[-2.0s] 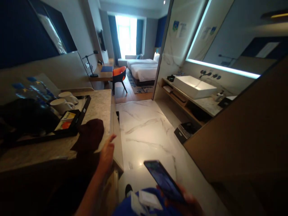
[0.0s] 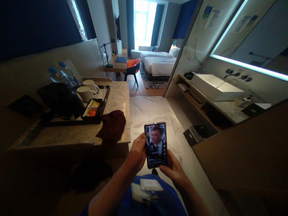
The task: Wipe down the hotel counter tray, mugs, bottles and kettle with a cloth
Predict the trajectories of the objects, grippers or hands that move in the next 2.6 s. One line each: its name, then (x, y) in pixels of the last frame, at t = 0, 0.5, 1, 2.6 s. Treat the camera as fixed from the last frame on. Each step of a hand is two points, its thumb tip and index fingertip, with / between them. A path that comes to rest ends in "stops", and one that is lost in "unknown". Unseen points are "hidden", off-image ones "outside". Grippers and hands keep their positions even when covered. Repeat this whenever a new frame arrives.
left hand: (147, 134)/(154, 133) (148, 135)/(154, 135) (149, 137)/(154, 138) (158, 157)/(145, 129)
right hand: (158, 165)/(157, 150) (156, 163)/(157, 147) (157, 154)/(158, 143) (169, 149)/(152, 151)

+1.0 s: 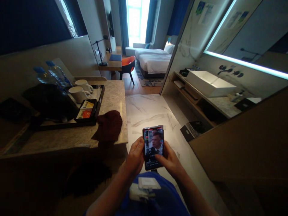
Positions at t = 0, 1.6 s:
left hand: (146, 137)/(151, 138) (156, 157)/(142, 129)
right hand: (155, 154)/(155, 142) (167, 149)/(150, 151)

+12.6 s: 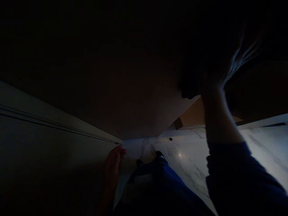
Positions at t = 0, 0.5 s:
left hand: (118, 152)/(120, 148) (126, 152)/(123, 148)

